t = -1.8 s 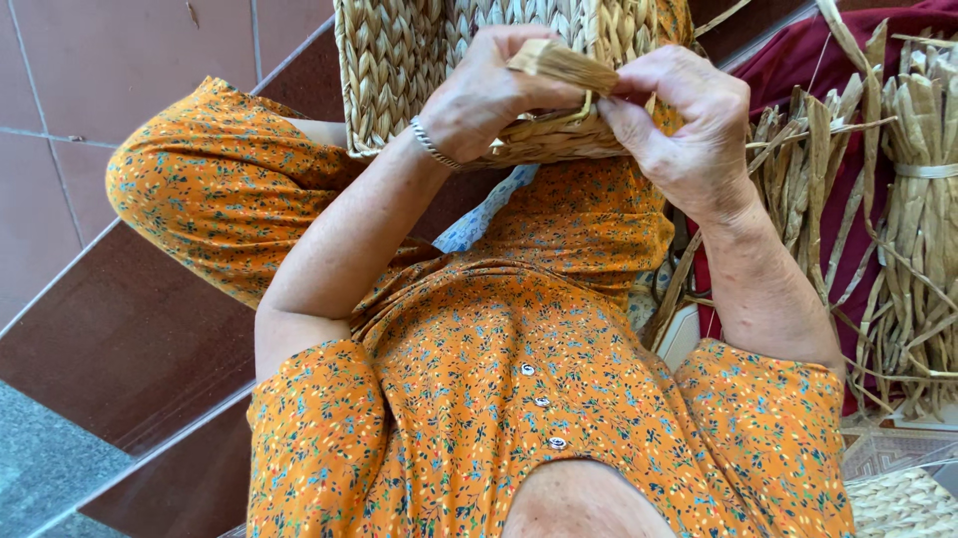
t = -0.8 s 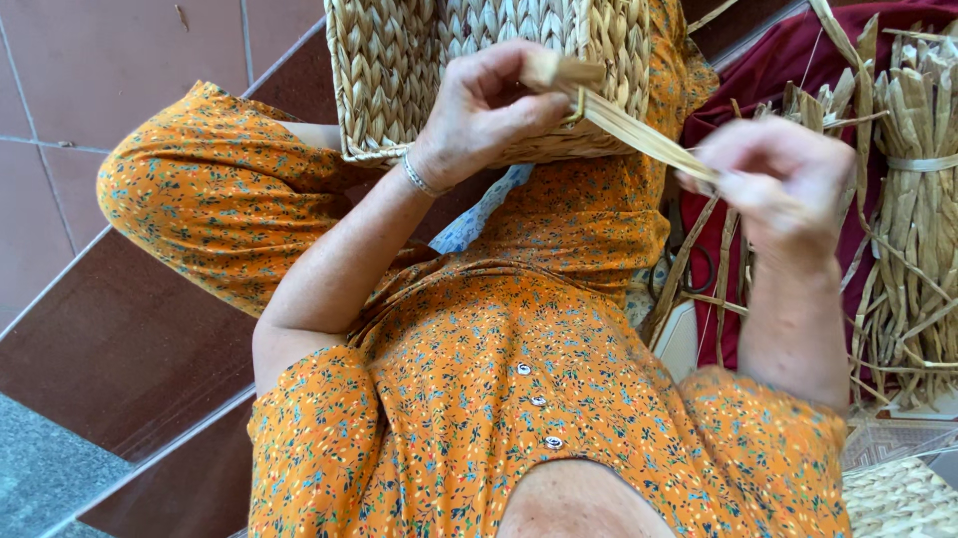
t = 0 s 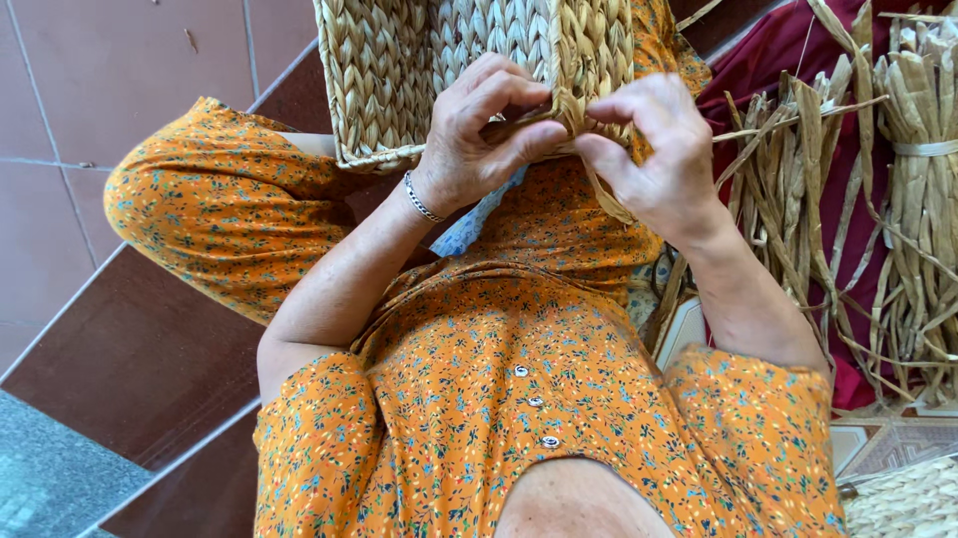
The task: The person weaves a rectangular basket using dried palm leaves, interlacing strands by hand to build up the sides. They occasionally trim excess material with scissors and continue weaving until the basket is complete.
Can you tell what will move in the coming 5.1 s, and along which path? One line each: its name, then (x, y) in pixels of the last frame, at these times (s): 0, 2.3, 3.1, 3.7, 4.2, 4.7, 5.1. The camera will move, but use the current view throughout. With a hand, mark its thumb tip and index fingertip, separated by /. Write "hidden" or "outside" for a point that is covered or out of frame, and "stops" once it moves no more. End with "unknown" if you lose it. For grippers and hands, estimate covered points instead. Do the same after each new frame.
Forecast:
rectangular woven basket: (476, 75) (487, 17) (472, 21) (477, 19) (479, 17) (482, 14) (488, 1)
flat dried palm leaf strand: (587, 149) hidden outside outside outside (628, 64) (644, 79)
right hand: (584, 142)/(601, 113) outside (614, 9)/outside (604, 11)/outside outside (657, 180)/(668, 183) (659, 206)/(683, 162)

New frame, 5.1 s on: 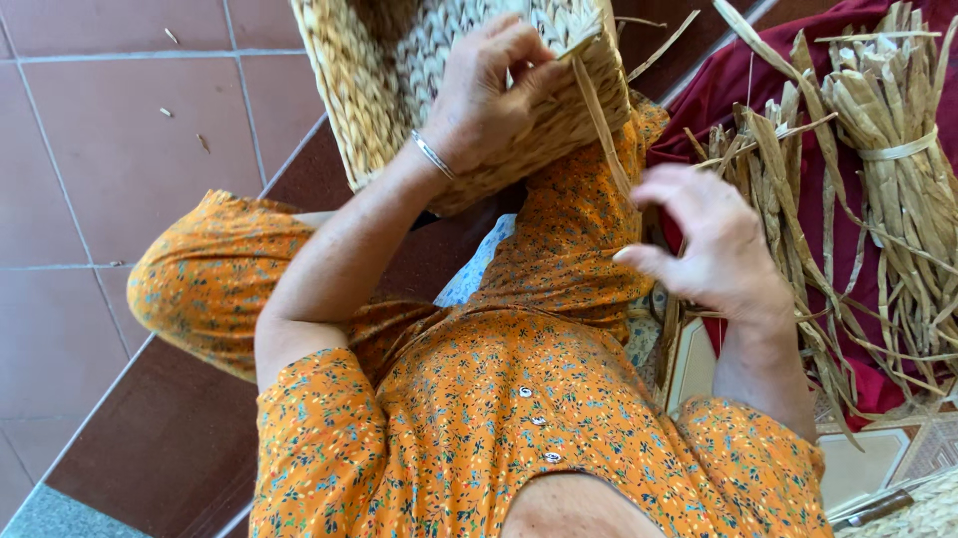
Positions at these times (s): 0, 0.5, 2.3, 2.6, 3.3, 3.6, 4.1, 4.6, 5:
rectangular woven basket: (457, 82) (445, 88) (436, 98) (437, 98) (436, 98) (437, 99) (437, 98) (437, 95) (445, 94)
flat dried palm leaf strand: (602, 127) (602, 115) hidden (565, 19) (570, 20) (581, 17) (583, 21) (599, 115) (588, 108)
left hand: (558, 66)/(538, 66) (569, 91)/(550, 85) unknown
right hand: (632, 236)/(647, 194) (613, 121)/(622, 131) (592, 52)/(592, 52) (578, 75)/(598, 42) (573, 75)/(612, 62) (573, 78)/(593, 65) (577, 86)/(584, 90) (642, 186)/(646, 189) (606, 169)/(609, 126)

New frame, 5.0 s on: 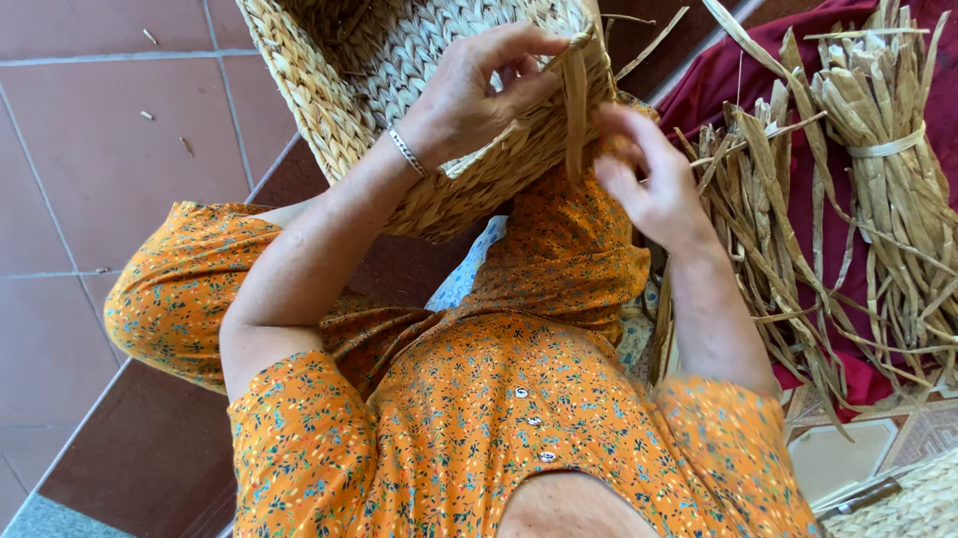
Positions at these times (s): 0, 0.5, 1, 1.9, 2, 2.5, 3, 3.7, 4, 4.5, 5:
flat dried palm leaf strand: (576, 108) (593, 158) (463, 37) (512, 20) (517, 18) (508, 38) (513, 36) (529, 27) (514, 36) (523, 37) (568, 131)
left hand: (554, 82)/(564, 49) (528, 83)/(563, 24) (531, 29)/(538, 18) unknown
right hand: (596, 167)/(598, 125) (586, 124)/(591, 144) (579, 71)/(588, 40) (563, 78)/(587, 29) (563, 76)/(594, 30) (560, 75)/(585, 64) (556, 76)/(576, 71) (568, 63)/(581, 74) (557, 80)/(575, 75) (562, 78)/(575, 82) (589, 212)/(592, 212)

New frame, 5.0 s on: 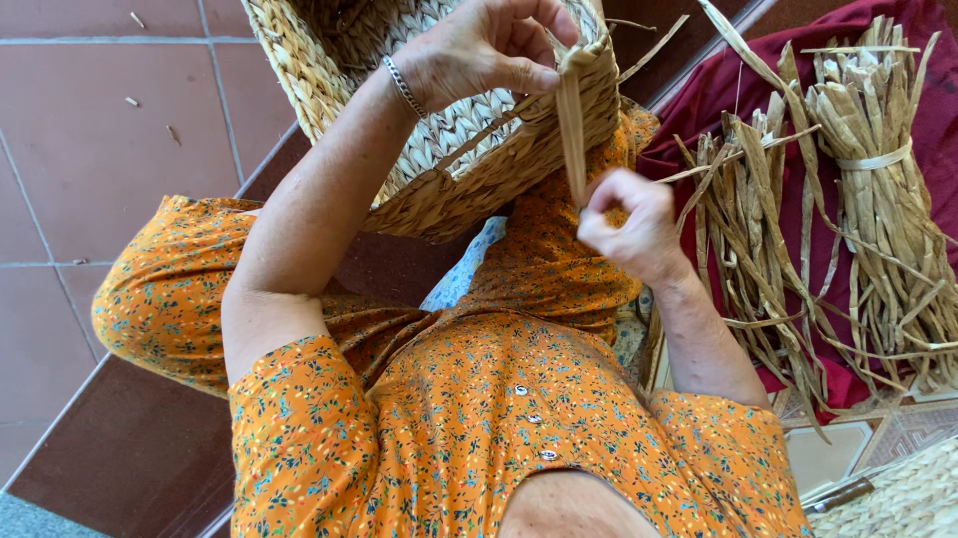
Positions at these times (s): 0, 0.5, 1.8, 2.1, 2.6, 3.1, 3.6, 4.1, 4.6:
flat dried palm leaf strand: (572, 131) (574, 133) (479, 12) (531, 21) (523, 20) (532, 31) (546, 29) (540, 32) (539, 25)
left hand: (554, 85)/(565, 45) (550, 83)/(546, 59) (528, 21)/(534, 51) outside outside (542, 43)/(546, 22) (559, 61)/(565, 36) (553, 59)/(559, 27) (553, 63)/(556, 38)
right hand: (591, 213)/(594, 214) (580, 118)/(576, 120) (609, 33)/outside (576, 62)/outside (581, 71)/(612, 4) (572, 69)/(623, 6) (570, 68)/(604, 57) (566, 73)/(581, 64) (568, 73)/(580, 57)

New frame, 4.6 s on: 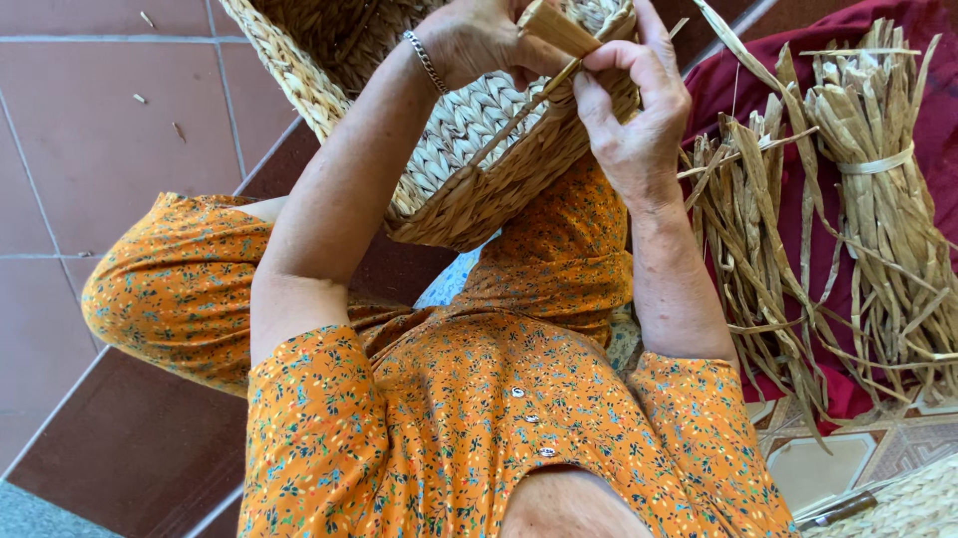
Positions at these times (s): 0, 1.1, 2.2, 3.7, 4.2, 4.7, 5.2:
flat dried palm leaf strand: (554, 28) (551, 38) (574, 107) (523, 45) (524, 49) (533, 53) (548, 52)
left hand: (567, 66)/(570, 42) (568, 59)/(570, 51) (570, 94)/(578, 38) (507, 21)/(501, 30) (493, 35)/(475, 39) (541, 55)/(550, 37) (566, 61)/(568, 54)
right hand: (582, 76)/(594, 61) (595, 77)/(594, 81) (569, 123)/(565, 138) (575, 79)/(632, 3) (591, 87)/(635, 3) (581, 79)/(628, 12) (578, 76)/(628, 3)

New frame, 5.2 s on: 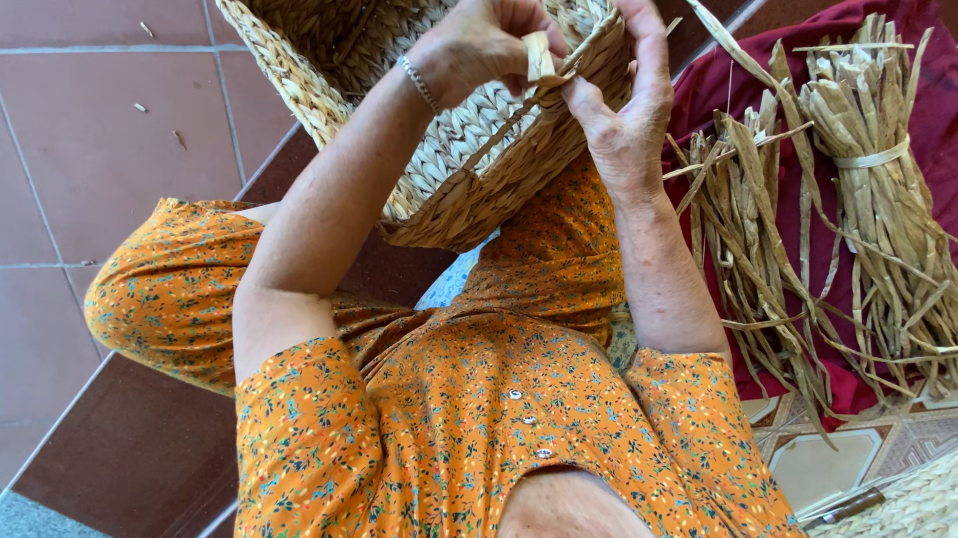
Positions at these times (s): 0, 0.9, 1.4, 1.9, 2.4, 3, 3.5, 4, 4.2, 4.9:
flat dried palm leaf strand: (539, 55) (534, 59) (533, 70) (581, 107) (570, 116) (559, 110) (525, 75) (535, 113) (546, 108) (578, 129)
left hand: (557, 63)/(559, 57) (562, 63)/(556, 68) (545, 78)/(559, 71) (541, 73)/(559, 58) (530, 96)/(560, 41) (555, 89)/(566, 46) (518, 72)/(519, 70) (517, 98)/(505, 76) (529, 81)/(523, 74) (544, 86)/(535, 92)
right hand: (569, 79)/(617, 5) (559, 80)/(574, 70) (570, 81)/(573, 82) (631, 149)/(622, 153) (571, 115)/(570, 140) (549, 135)/(560, 155) (538, 143)/(530, 154) (535, 117)/(528, 107) (556, 119)/(560, 138) (614, 101)/(608, 83)

